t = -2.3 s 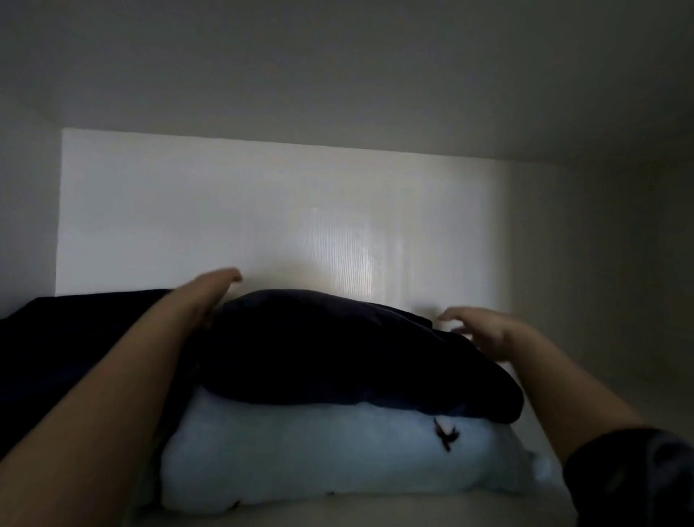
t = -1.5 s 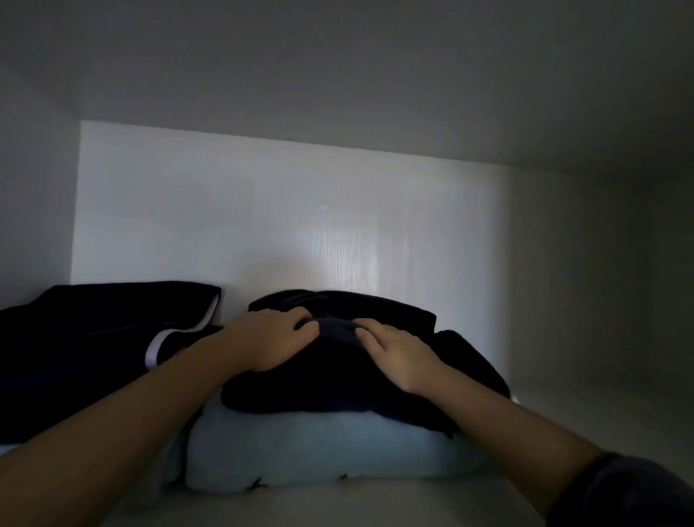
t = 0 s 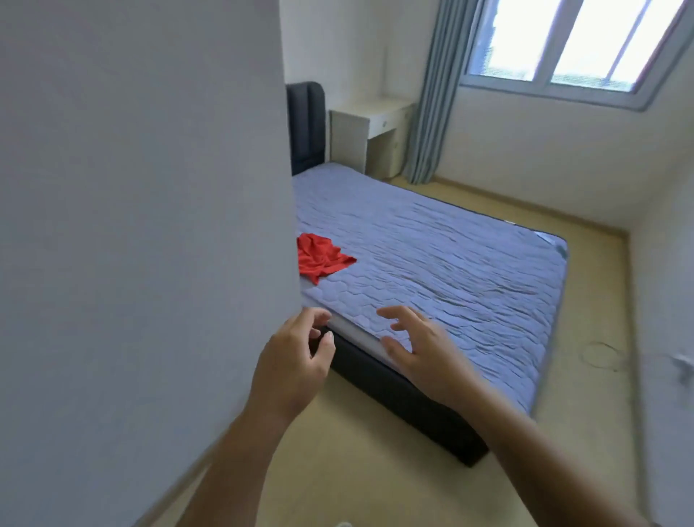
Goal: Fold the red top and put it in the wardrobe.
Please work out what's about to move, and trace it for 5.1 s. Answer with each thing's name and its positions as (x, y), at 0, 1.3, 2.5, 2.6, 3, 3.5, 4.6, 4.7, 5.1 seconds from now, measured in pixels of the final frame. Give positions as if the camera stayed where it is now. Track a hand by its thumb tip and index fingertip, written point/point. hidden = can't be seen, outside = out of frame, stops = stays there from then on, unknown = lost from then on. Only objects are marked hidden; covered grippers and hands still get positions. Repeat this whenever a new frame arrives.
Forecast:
red polo shirt: (320, 258) (320, 258) (409, 286) (423, 274) (460, 221) (493, 202) (461, 232) (460, 235) (434, 305)
left hand: (328, 333)/(332, 317) (335, 252)/(332, 252) (401, 282)/(400, 282) (405, 263)/(404, 264) (414, 205)/(421, 209) (495, 132)/(490, 143) (447, 142)/(452, 141) (458, 157)/(460, 157) (407, 285)/(410, 286)
right hand: (381, 333)/(374, 310) (358, 262)/(357, 261) (468, 286)/(464, 284) (478, 264)/(475, 262) (518, 170)/(519, 164) (529, 122)/(525, 121) (509, 145)/(502, 144) (505, 155)/(511, 149) (447, 299)/(450, 300)

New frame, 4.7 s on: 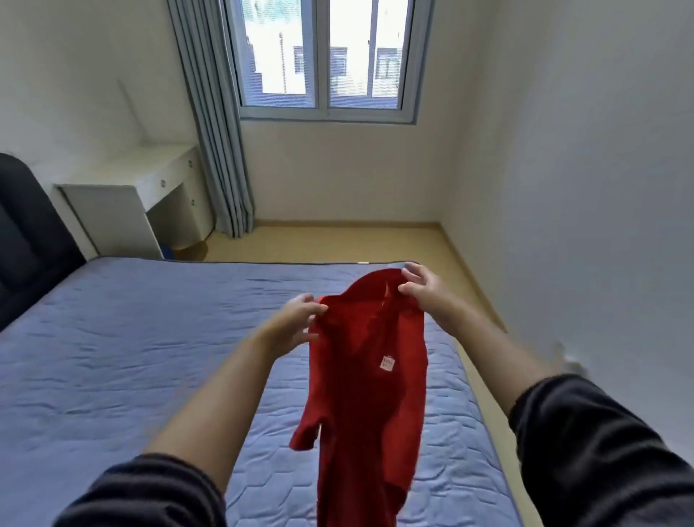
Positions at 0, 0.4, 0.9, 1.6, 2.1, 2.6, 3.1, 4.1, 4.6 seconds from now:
red polo shirt: (367, 402) (359, 477) (359, 477) (357, 481) (360, 487) (364, 491) (368, 498) (359, 480) (360, 484)
left hand: (324, 310)/(321, 298) outside outside outside outside (332, 496)/(326, 482) (350, 475)/(345, 453) (297, 412)/(283, 416) (270, 419)/(257, 418)
right hand: (402, 288)/(400, 269) (395, 515)/(392, 499) outside outside outside (401, 497)/(398, 464) (458, 475)/(471, 468) (401, 396)/(406, 383) (382, 411)/(392, 392)

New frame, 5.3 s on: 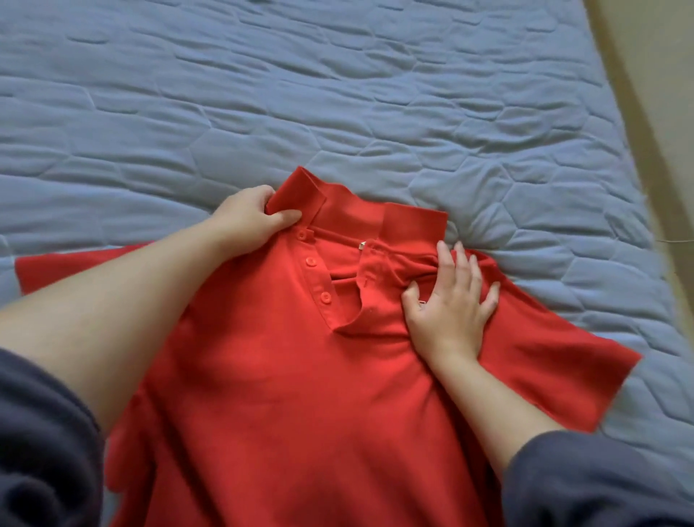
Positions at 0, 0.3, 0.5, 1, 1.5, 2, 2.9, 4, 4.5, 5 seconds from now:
red polo shirt: (320, 440) (332, 436) (337, 433) (335, 397) (328, 405) (325, 423) outside outside outside outside
left hand: (298, 212)/(282, 215) (286, 223)/(285, 214) (279, 201)/(276, 200) (251, 173)/(236, 176) (122, 261)/(93, 289) (42, 329)/(67, 314) outside outside outside outside
right hand: (412, 287)/(441, 247) (419, 251)/(436, 247) (428, 218)/(439, 233) (426, 167)/(427, 165) (406, 216)/(437, 187) (204, 330)/(225, 273) outside outside outside outside

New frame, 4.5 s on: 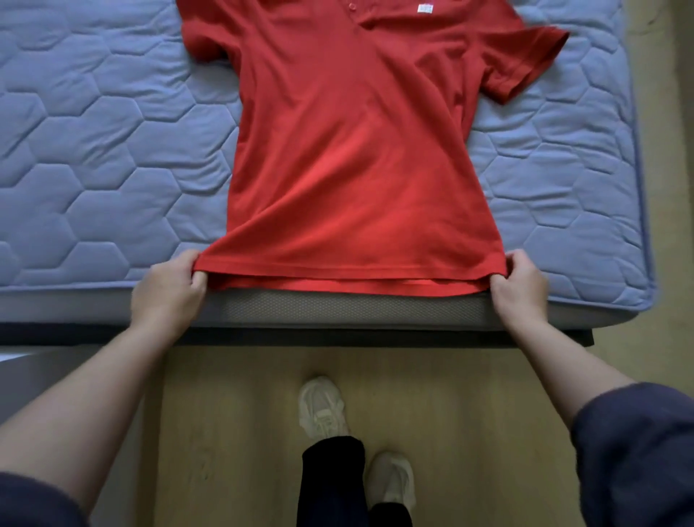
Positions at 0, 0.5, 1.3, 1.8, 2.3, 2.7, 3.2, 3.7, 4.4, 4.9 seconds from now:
red polo shirt: (352, 125) (359, 152) (370, 119) (359, 138) (396, 100) (365, 134) (346, 138) (365, 147) (365, 147) (360, 143)
left hand: (196, 264)/(197, 263) (167, 310)/(180, 306) (324, 200)/(314, 203) (424, 110)/(398, 74) (398, 120)/(379, 78) (239, 79)/(200, 64) (221, 9)/outside (308, 98)/(302, 53) (217, 260)/(198, 246) (201, 291)/(197, 302)
right hand: (500, 270)/(498, 262) (515, 328)/(519, 314) (533, 225)/(530, 210) (535, 52)/(530, 67) (496, 15)/outside (421, 103)/(421, 56) (379, 123)/(398, 86) (414, 126)/(421, 88) (482, 271)/(502, 238) (483, 305)/(486, 302)

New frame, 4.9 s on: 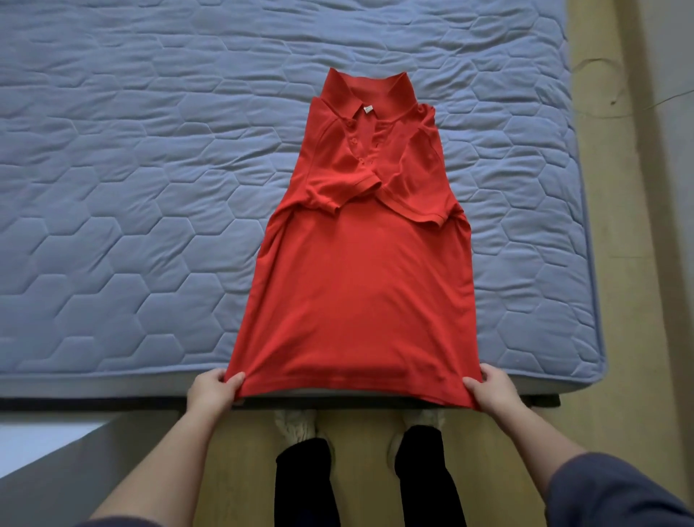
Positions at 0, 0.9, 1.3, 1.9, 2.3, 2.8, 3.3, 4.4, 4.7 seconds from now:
red polo shirt: (363, 244) (370, 204) (366, 189) (358, 248) (352, 248) (362, 254) (357, 239) (359, 239) (352, 221)
left hand: (241, 375)/(238, 382) (192, 120)/(204, 117) (297, 240)/(271, 239) (255, 286)/(247, 295) (327, 284)/(325, 291) (268, 231)/(236, 233) (263, 138)/(256, 142) (350, 282)/(350, 284) (325, 274)/(324, 266)
right hand: (463, 381)/(467, 375) (573, 132)/(568, 118) (450, 249)/(471, 243) (449, 334)/(459, 333) (419, 202)/(429, 171) (408, 194)/(419, 182) (448, 169)/(464, 169) (349, 181)/(366, 176) (366, 145)/(367, 144)

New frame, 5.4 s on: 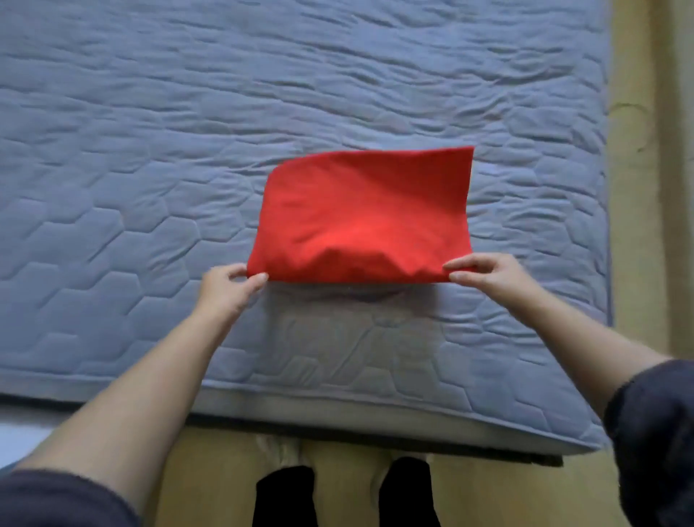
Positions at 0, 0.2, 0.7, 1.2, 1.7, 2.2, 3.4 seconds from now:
red polo shirt: (363, 219) (356, 272) (356, 272) (355, 263) (349, 260) (320, 203) (345, 270)
left hand: (265, 278)/(261, 271) (251, 343)/(250, 338) (293, 235)/(275, 232) (286, 215)/(264, 220) (306, 305)/(310, 304) (291, 212)/(290, 209) (295, 240)/(291, 251)
right hand: (453, 284)/(446, 271) (434, 350)/(428, 338) (424, 256)/(440, 258) (423, 234)/(442, 229) (362, 228)/(358, 200) (362, 173)/(362, 161) (383, 254)/(384, 247)

